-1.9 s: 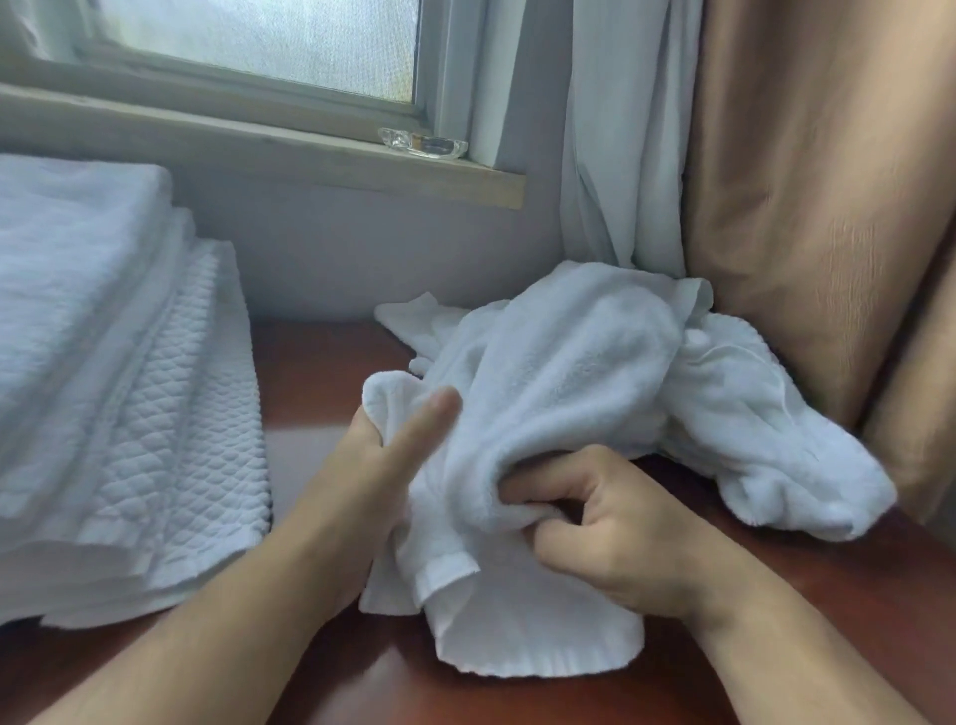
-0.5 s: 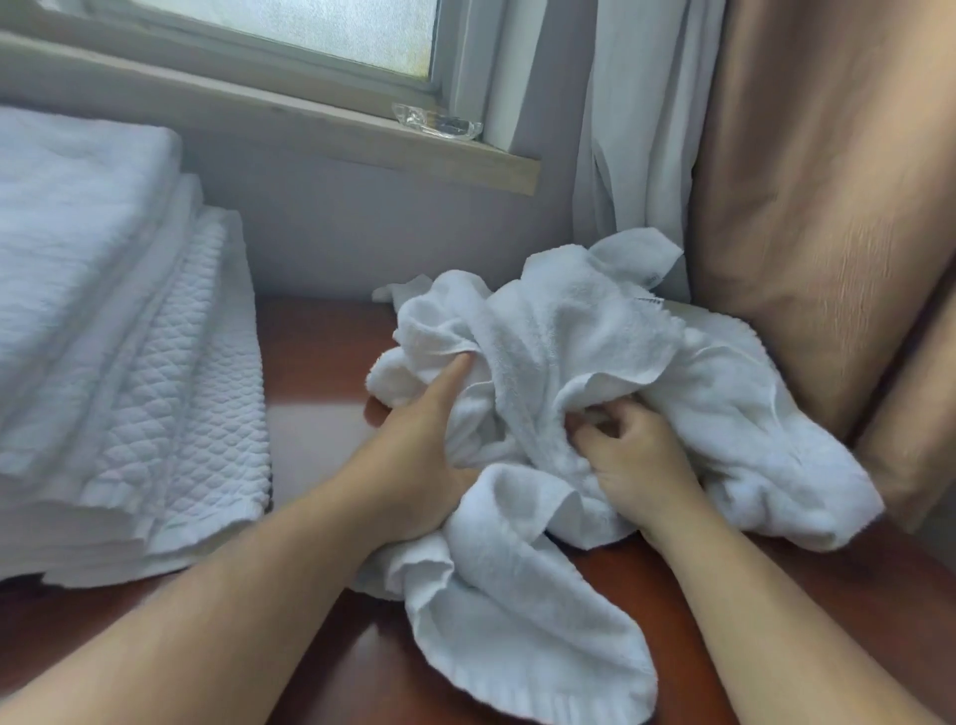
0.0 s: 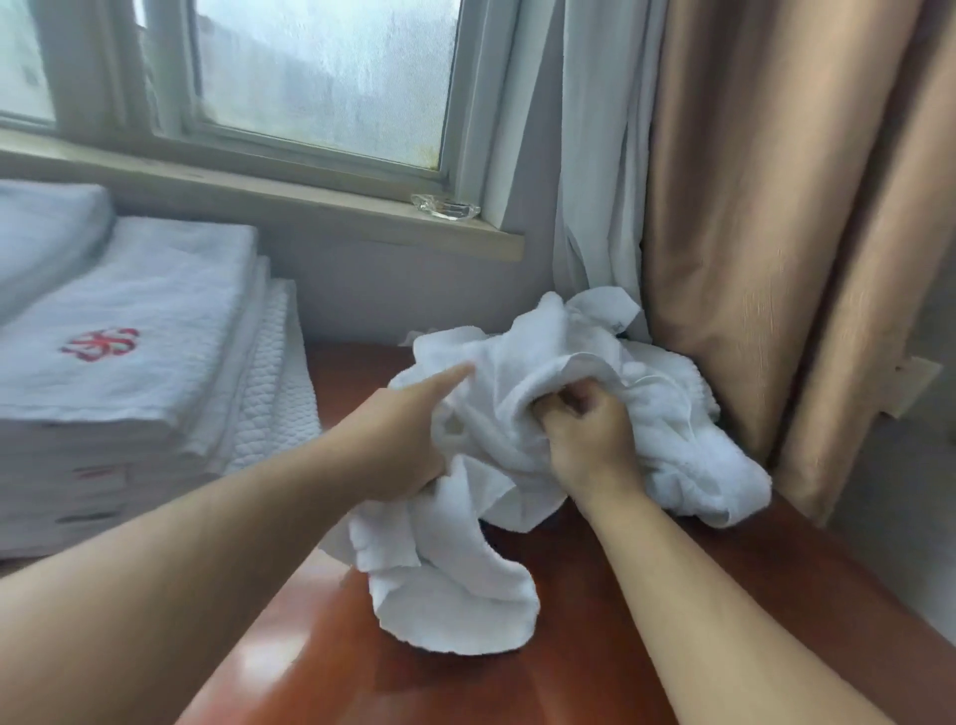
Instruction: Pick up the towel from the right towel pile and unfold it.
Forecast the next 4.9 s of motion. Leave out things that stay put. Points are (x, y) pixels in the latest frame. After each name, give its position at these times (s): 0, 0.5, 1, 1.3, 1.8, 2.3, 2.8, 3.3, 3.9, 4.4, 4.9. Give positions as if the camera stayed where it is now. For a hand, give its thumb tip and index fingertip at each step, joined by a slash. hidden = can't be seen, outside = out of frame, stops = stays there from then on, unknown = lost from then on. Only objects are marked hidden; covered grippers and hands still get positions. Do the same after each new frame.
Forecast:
white towel with red flower logo: (485, 448) (372, 629) (397, 591) (400, 620) (394, 634) (390, 603) (360, 586) (346, 569) (335, 602) (377, 605) (410, 685)
left hand: (436, 445)/(476, 357) (251, 617)/(332, 575) (227, 521)/(259, 501) (356, 631)/(367, 548) (340, 575)/(288, 627) (307, 574)/(284, 599) (378, 669)/(360, 588) (322, 534)/(286, 608) (329, 696)/(306, 683) (347, 591)/(339, 592) (391, 644)/(351, 559)
right hand: (539, 393)/(527, 393) (507, 511)/(544, 471) (620, 562)/(622, 525) (498, 589)/(511, 580) (495, 605)/(560, 618) (604, 476)/(654, 422) (501, 626)/(505, 598) (553, 502)/(579, 574) (576, 431)/(536, 430) (676, 510)/(665, 466) (584, 588)/(617, 604)

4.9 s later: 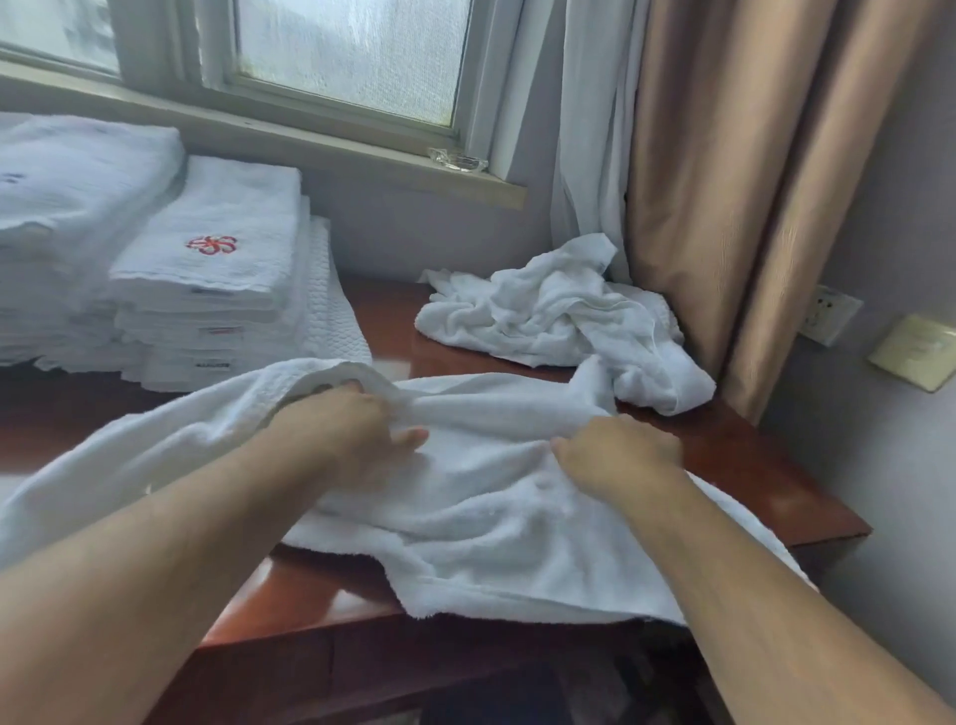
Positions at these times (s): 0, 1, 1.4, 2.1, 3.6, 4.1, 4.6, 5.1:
white towel with red flower logo: (441, 486) (423, 501) (431, 469) (392, 466) (354, 510) (361, 509) (301, 525) (353, 509)
left hand: (433, 442)/(398, 407) (409, 434)/(386, 406) (185, 450)/(195, 389) outside/(113, 373) outside (18, 520)/outside outside (118, 496)/(149, 455)
right hand: (563, 433)/(587, 451) (480, 403)/(515, 388) (274, 438)/(290, 454) (239, 442)/(219, 453) (251, 425)/(254, 401) (171, 460)/(215, 449) (168, 461)/(175, 413) (266, 438)/(258, 433)

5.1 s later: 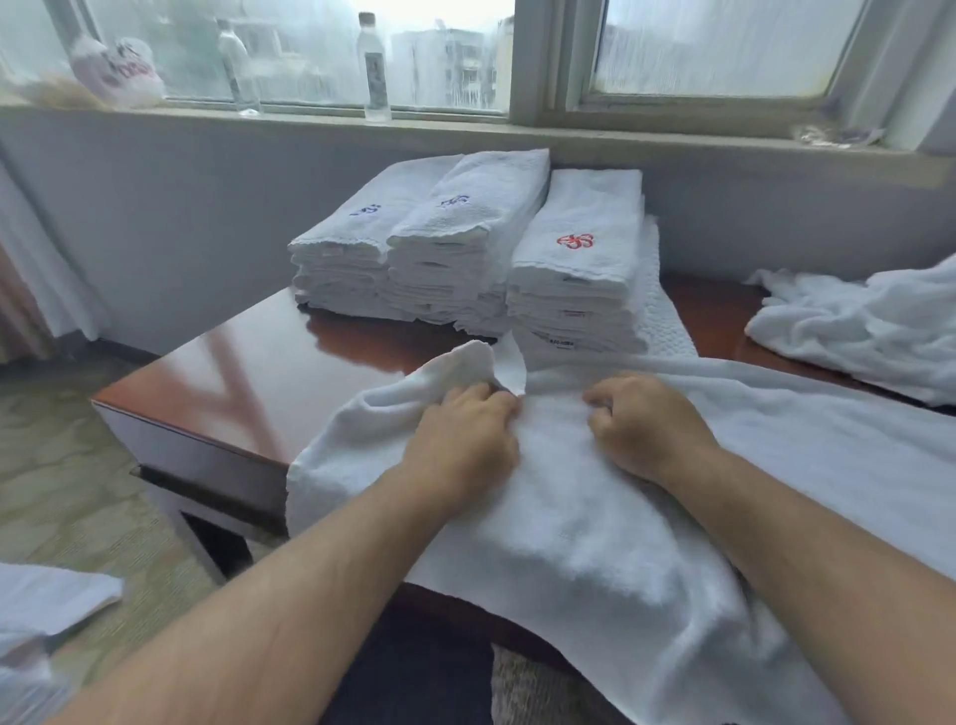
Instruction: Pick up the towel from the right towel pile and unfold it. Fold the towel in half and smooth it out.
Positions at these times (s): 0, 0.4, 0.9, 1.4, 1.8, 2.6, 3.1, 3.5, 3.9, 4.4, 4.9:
white towel with red flower logo: (672, 501) (636, 494) (631, 476) (611, 454) (604, 481) (617, 500) (636, 511) (648, 521) (657, 522) (663, 523) (689, 533)
left hand: (501, 427)/(518, 403) (502, 366)/(490, 365) (480, 373)/(457, 337) (438, 270)/(436, 271) (388, 359)/(384, 361) (643, 384)/(624, 361) (708, 409)/(728, 370) (752, 431)/(734, 412) (763, 460)/(742, 437) (725, 417)/(735, 412) (754, 463)/(743, 465)
right hand: (600, 411)/(590, 406) (605, 412)/(647, 388) (521, 436)/(505, 415) (473, 446)/(451, 399) (472, 435)/(455, 388) (824, 408)/(842, 463) outside (916, 406)/(909, 432) outside outside outside

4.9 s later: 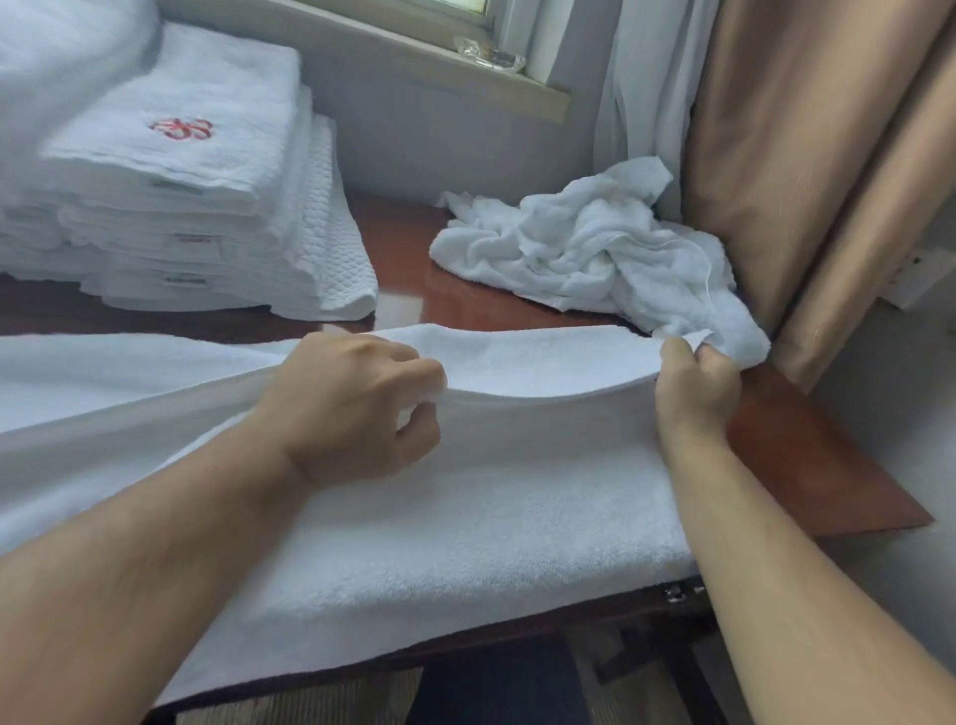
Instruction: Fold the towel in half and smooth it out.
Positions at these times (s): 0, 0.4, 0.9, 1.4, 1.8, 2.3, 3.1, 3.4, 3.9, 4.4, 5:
white towel with red flower logo: (373, 486) (377, 487) (373, 487) (316, 495) (244, 498) (227, 500) (206, 507) (213, 507) (267, 496) (278, 488) (232, 501)
left hand: (415, 402)/(410, 404) (414, 426)/(383, 419) (421, 431)/(396, 426) (46, 298)/(68, 303) outside outside outside outside (10, 408)/outside (41, 372)/(36, 314) outside
right hand: (674, 346)/(666, 375) (680, 363)/(702, 388) (590, 351)/(593, 331) (362, 374)/(362, 349) (186, 434)/(194, 382) (231, 399)/(241, 402) (180, 446)/(196, 437) (190, 492)/(181, 468) (379, 340)/(384, 347) (447, 352)/(471, 328) (49, 457)/(78, 377)

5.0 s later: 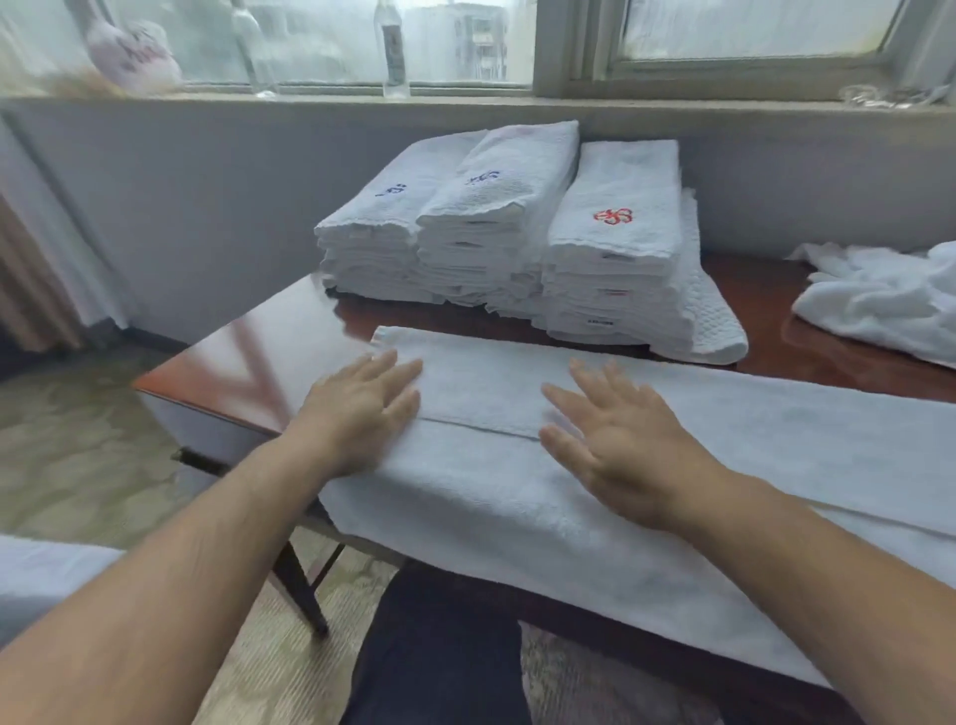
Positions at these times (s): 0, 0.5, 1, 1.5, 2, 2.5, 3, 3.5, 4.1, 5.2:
white towel with red flower logo: (650, 486) (634, 494) (634, 494) (616, 505) (641, 465) (636, 440) (637, 411) (645, 423) (649, 428) (648, 435)
left hand: (412, 384)/(418, 357) (334, 378)/(334, 372) (325, 462)/(297, 476) (316, 464)/(311, 419) (374, 366)/(376, 375) (395, 311)/(381, 351) (392, 308)/(376, 346) (544, 343)/(546, 316) (799, 392)/(764, 385) (762, 358)/(718, 365)
right hand: (548, 425)/(545, 380) (469, 540)/(485, 467) (522, 561)/(471, 509) (512, 554)/(511, 551) (527, 372)/(538, 382) (563, 425)/(604, 449) (585, 350)/(620, 356) (723, 381)/(772, 404) outside outside

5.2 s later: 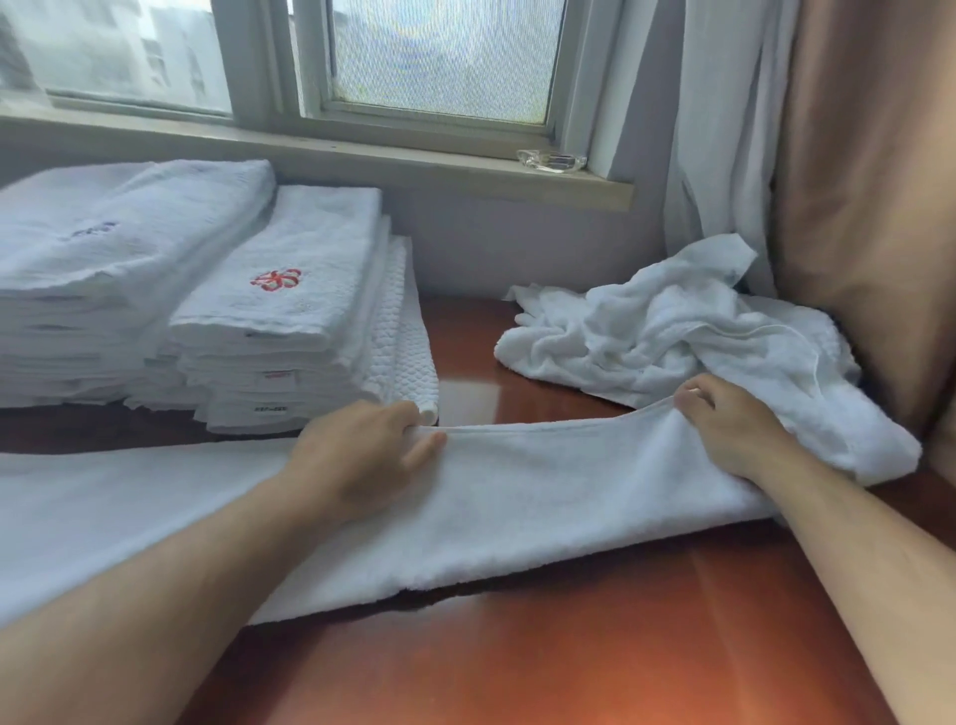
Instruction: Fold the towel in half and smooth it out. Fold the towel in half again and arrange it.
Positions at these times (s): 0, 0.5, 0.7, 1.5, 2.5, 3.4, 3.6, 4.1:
white towel with red flower logo: (373, 516) (366, 513) (368, 508) (351, 509) (308, 514) (293, 523) (290, 522) (320, 517)
left hand: (442, 428)/(411, 437) (399, 423)/(372, 435) (356, 431)/(312, 440) (139, 457)/(99, 455) outside outside outside (163, 381)/(184, 406)
right hand: (680, 389)/(676, 403) (583, 402)/(588, 401) (431, 445)/(443, 470) (165, 506)/(185, 482) (99, 518)/(102, 532) (103, 522)/(105, 534) (97, 515)/(114, 540) (234, 352)/(158, 441)

